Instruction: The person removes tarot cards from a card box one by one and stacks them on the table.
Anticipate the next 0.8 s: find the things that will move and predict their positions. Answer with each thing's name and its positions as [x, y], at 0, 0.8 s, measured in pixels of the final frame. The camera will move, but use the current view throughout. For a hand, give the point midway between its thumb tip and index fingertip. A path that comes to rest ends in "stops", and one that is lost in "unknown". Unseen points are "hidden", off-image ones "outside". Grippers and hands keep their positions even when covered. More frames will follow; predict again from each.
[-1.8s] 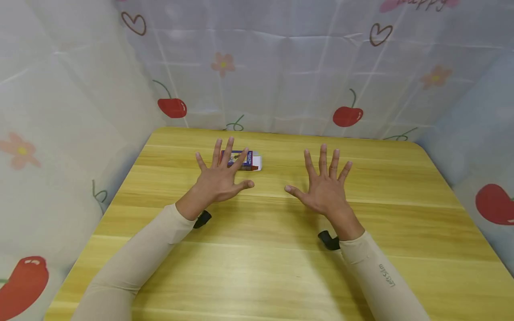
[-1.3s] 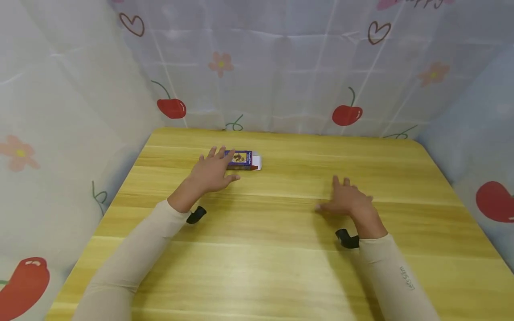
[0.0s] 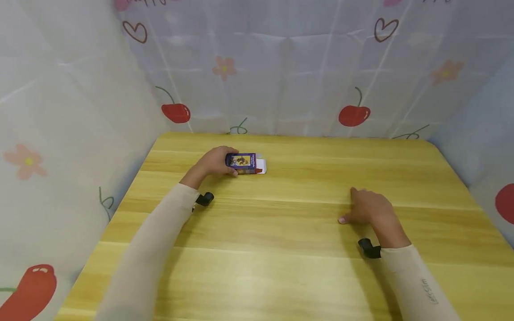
purple tarot card box: [243, 163] [242, 146]
left hand: [240, 163] [238, 147]

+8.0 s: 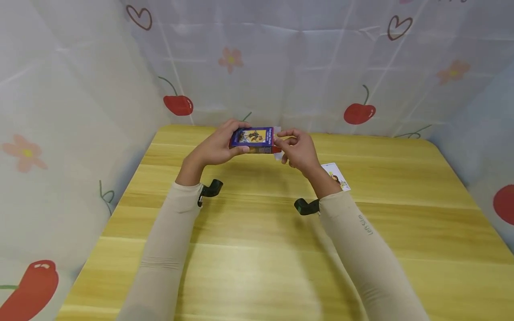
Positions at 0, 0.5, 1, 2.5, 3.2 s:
tarot card with red-robed figure and yellow accents: hidden hidden [275, 141] [285, 148] [288, 152]

